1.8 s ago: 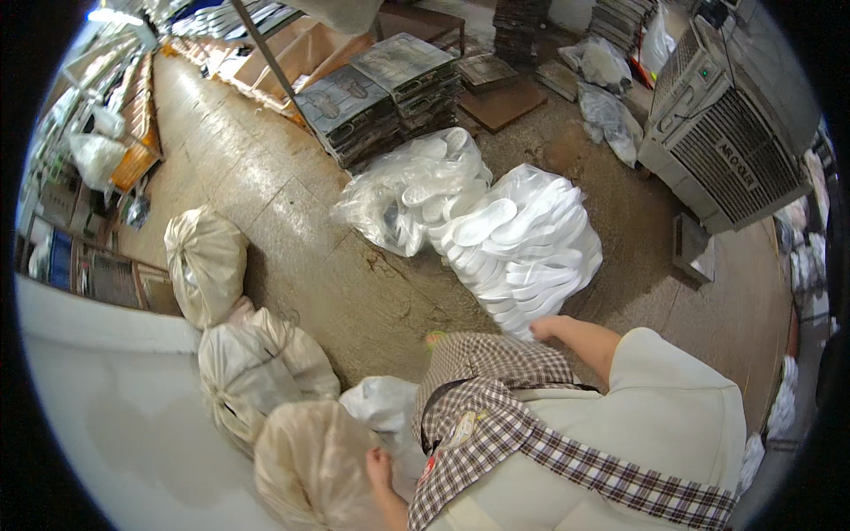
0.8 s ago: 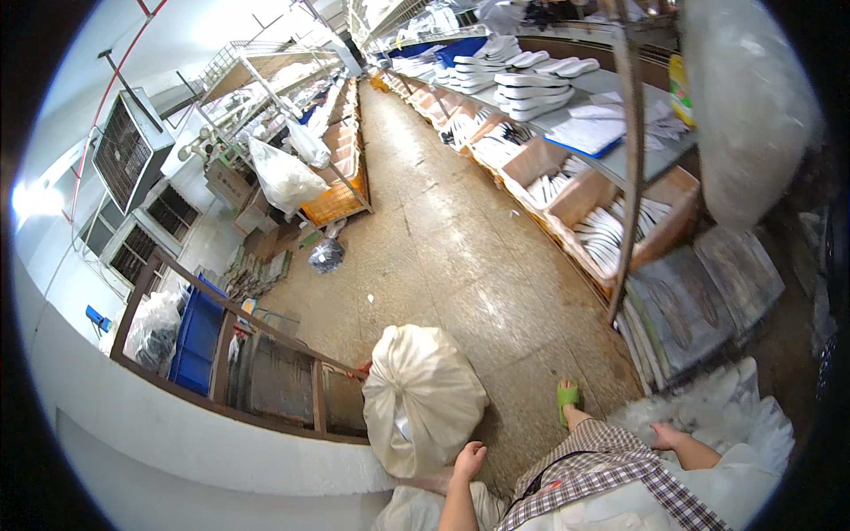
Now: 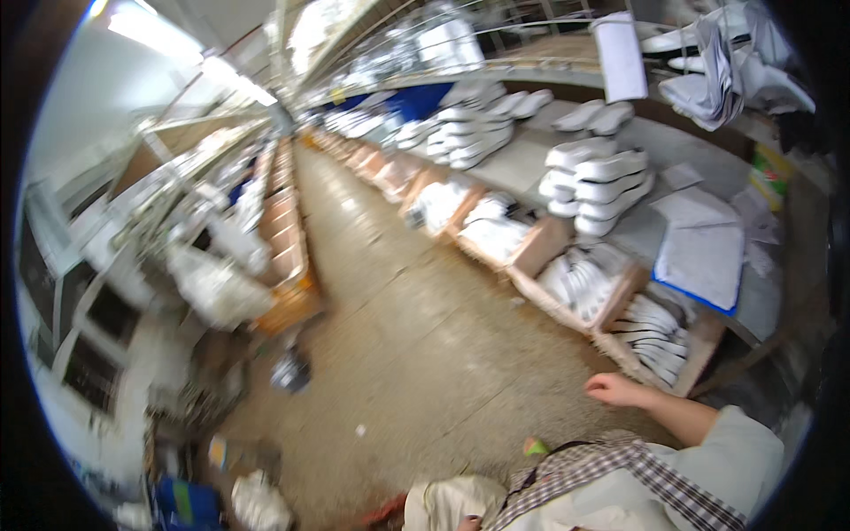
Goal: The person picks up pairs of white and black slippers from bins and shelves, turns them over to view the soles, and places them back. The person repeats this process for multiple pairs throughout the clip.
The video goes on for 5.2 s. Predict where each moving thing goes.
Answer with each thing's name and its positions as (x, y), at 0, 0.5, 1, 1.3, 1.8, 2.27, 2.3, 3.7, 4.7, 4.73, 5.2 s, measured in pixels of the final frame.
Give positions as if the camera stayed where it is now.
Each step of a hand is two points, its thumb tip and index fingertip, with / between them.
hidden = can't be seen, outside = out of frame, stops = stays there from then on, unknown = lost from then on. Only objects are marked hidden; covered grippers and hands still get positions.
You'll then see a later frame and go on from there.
stack of three white and black soles: hidden hidden hidden hidden hidden (221, 246) (221, 246) (221, 246) (218, 246) (218, 245) (223, 227)
left hand: (481, 511)/(477, 512) (441, 381)/(439, 381) (403, 401)/(404, 410) (385, 370)/(386, 379) (333, 265)/(333, 269) (298, 232)/(295, 233) (294, 229)/(291, 230) (231, 214)/(228, 216) (227, 234)/(228, 240) (227, 234)/(228, 239) (226, 217)/(229, 216)
right hand: (590, 395)/(586, 391) (520, 338)/(520, 336) (434, 267)/(434, 268) (393, 250)/(395, 252) (370, 216)/(372, 218) (336, 203)/(336, 204) (335, 202)/(335, 203) (306, 198)/(306, 199) (302, 206)/(303, 207) stops

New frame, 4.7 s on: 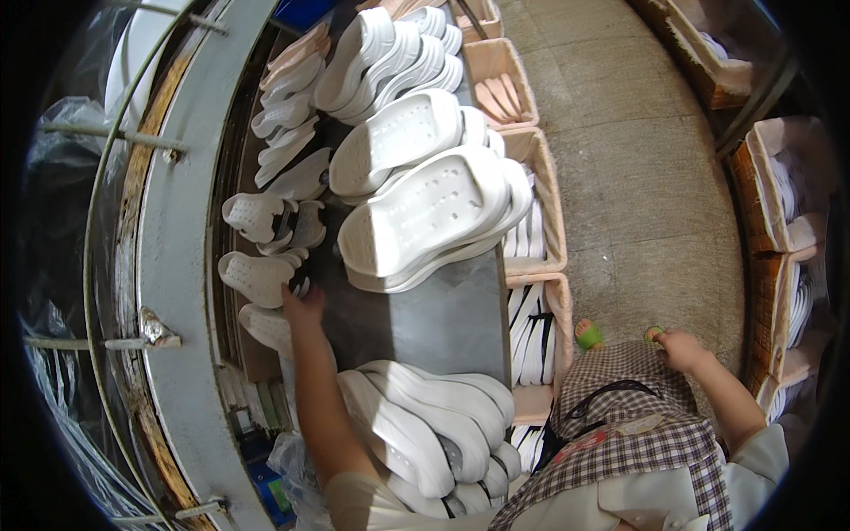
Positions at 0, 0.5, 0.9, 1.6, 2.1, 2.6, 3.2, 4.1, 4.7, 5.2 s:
stack of three white and black soles: (262, 277) (270, 324) (400, 413) (661, 363) (646, 380) (659, 378) (658, 378) (680, 370) (674, 377) (669, 374)
left hand: (289, 280)/(296, 282) (276, 368)/(291, 353) outside/(511, 513) (701, 428)/(668, 382) (663, 452)/(649, 397) (648, 395)/(657, 375) (648, 385)/(658, 371) (697, 423)/(690, 385) (682, 436)/(680, 394) (654, 437)/(669, 398)
right hand: (664, 353)/(661, 344) (660, 346)/(655, 336) (670, 357)/(653, 340) (757, 409)/(726, 352) (747, 432)/(717, 370) (729, 369)/(702, 388) (726, 368)/(688, 388) (750, 368)/(719, 381) (755, 366)/(730, 385) (760, 368)/(735, 386)

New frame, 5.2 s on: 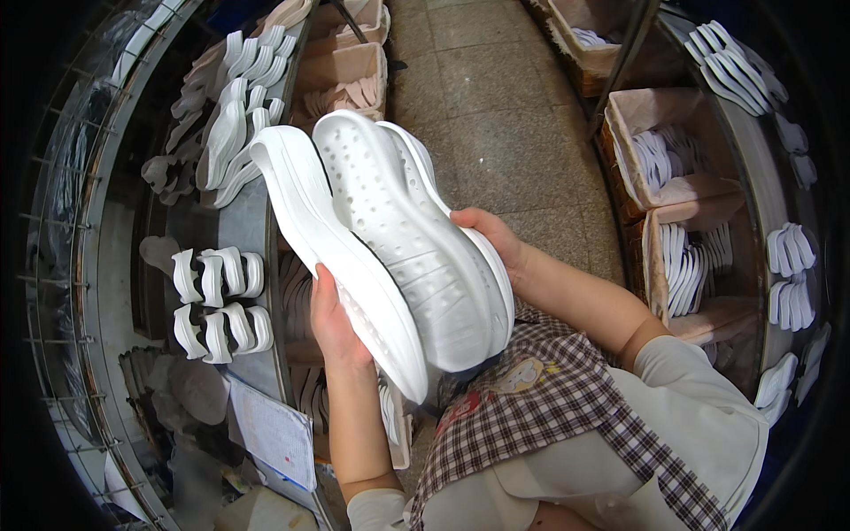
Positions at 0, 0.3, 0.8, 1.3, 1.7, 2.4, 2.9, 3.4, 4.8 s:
stack of three white and black soles: (388, 252) (384, 246) (356, 231) (351, 233) (350, 228) (380, 223) (383, 222) (387, 267) (359, 282)
left hand: (318, 267)/(342, 242) (313, 269)/(340, 241) (331, 270)/(330, 238) (333, 279)/(332, 248) (336, 278)/(327, 252) (355, 290)/(352, 268) (361, 288)/(359, 268) unknown
right hand: (451, 217)/(409, 230) (449, 215)/(403, 227) (418, 220)/(399, 194) (425, 231)/(398, 198) (427, 259)/(405, 205) (447, 271)/(414, 225) (447, 272)/(416, 222) (445, 256)/(413, 208) (423, 241)/(389, 225)

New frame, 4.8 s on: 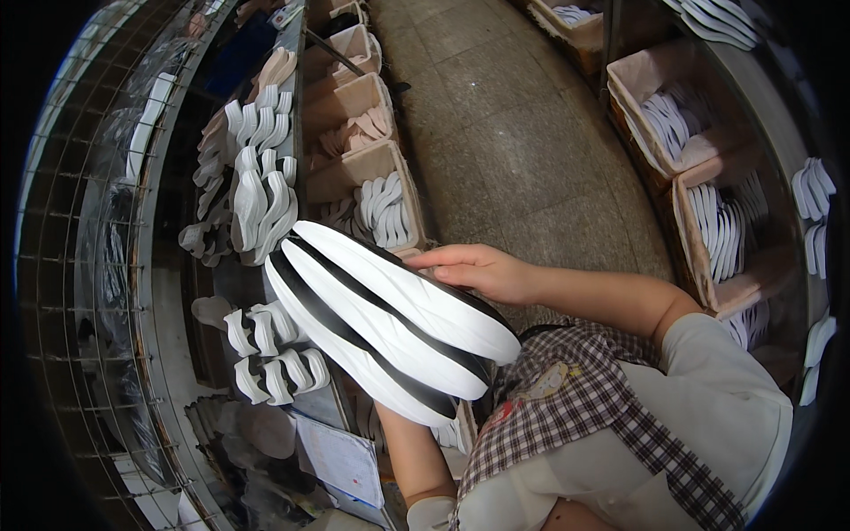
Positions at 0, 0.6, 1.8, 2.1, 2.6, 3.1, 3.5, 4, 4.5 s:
stack of three white and black soles: (388, 321) (391, 324) (412, 302) (414, 298) (394, 310) (401, 286) (414, 303) (431, 296) (439, 313)
right hand: (437, 275)/(406, 264) (435, 274)/(403, 264) (444, 268)/(420, 254) (450, 271)/(426, 253) (479, 329)/(440, 275) (479, 219)/(433, 242) (456, 275)/(432, 262) (483, 247)/(452, 258) (462, 279)/(433, 283)

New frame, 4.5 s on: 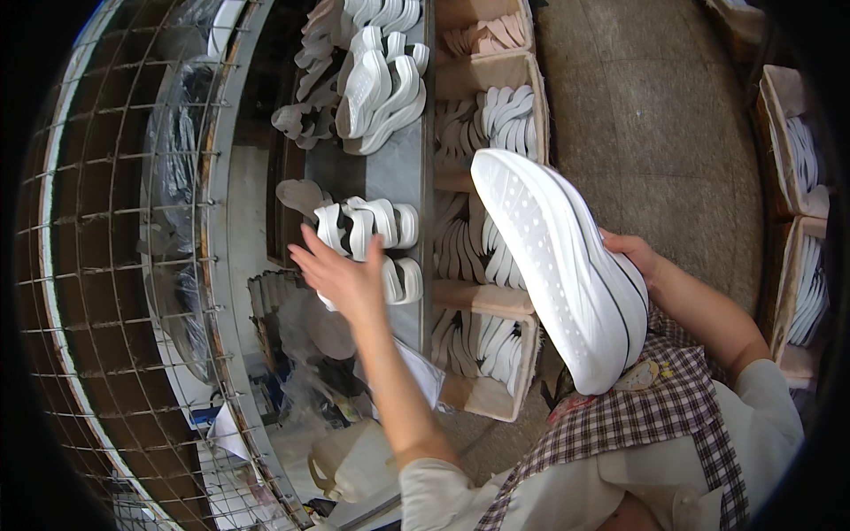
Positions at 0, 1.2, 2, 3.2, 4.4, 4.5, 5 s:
stack of three white and black soles: (564, 268) (589, 305) (552, 416) (494, 334) (477, 373) (477, 373) hidden
white sole with black tread: (329, 228) (329, 228) (329, 228) (329, 228) (329, 228) (329, 228) (398, 230)
white sole with black tread: (300, 198) (300, 198) (300, 198) (300, 198) (300, 198) (300, 198) (395, 213)
left hand: (381, 236)/(304, 226) (581, 399)/(527, 344) (520, 457)/(523, 439) (508, 359)/(482, 349) (285, 268)/(283, 267) (296, 258)/(299, 256) (495, 262)/(488, 213)
right hand: (602, 242)/(567, 232) (601, 262)/(587, 273) (579, 367)/(583, 387) (636, 367)/(640, 365) (656, 371)/(666, 367) (632, 358)/(645, 355) (623, 344)/(631, 338)

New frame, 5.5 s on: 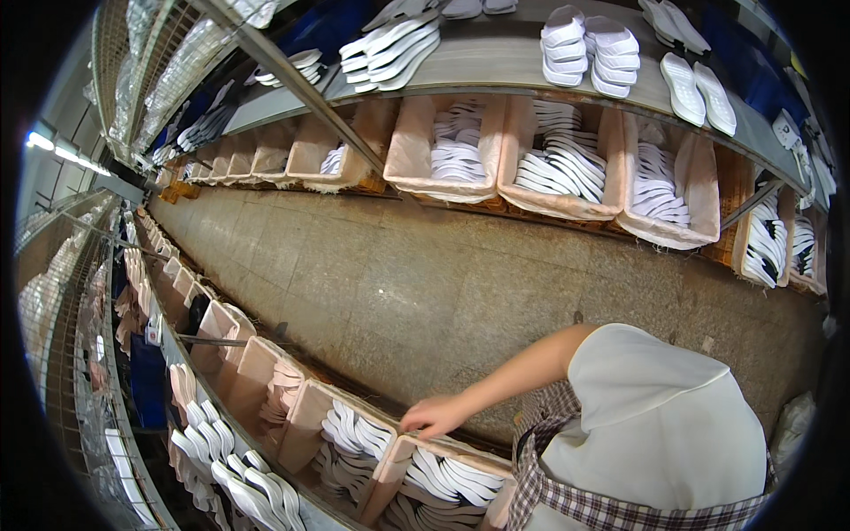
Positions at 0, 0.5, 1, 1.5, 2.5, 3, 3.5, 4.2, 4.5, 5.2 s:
white sole with black tread: (335, 498) (371, 436) (424, 433) (441, 413) (393, 432) (381, 429) (388, 428) (406, 440) (399, 436) (401, 435)
white sole with black tread: (356, 491) (397, 421) (460, 423) (461, 399) (396, 398) (380, 391) (383, 382) (412, 406) (406, 406) (406, 400)
left hand: (382, 427)/(361, 418) (420, 406)/(402, 404) (449, 399)/(441, 395) (432, 412)/(443, 403) (392, 427)/(373, 418) (388, 429)/(357, 425) (392, 429)/(366, 422) (378, 428)/(379, 412) (383, 429)/(366, 424) (384, 426)/(366, 431)
right hand: (420, 440)/(404, 430) (436, 390)/(409, 409) (460, 386)/(450, 406) (428, 368)/(438, 397) (401, 399)/(383, 393) (427, 427)/(394, 397) (437, 422)/(393, 395) (413, 381)/(376, 400) (422, 394)/(393, 401) (420, 396)/(396, 395)

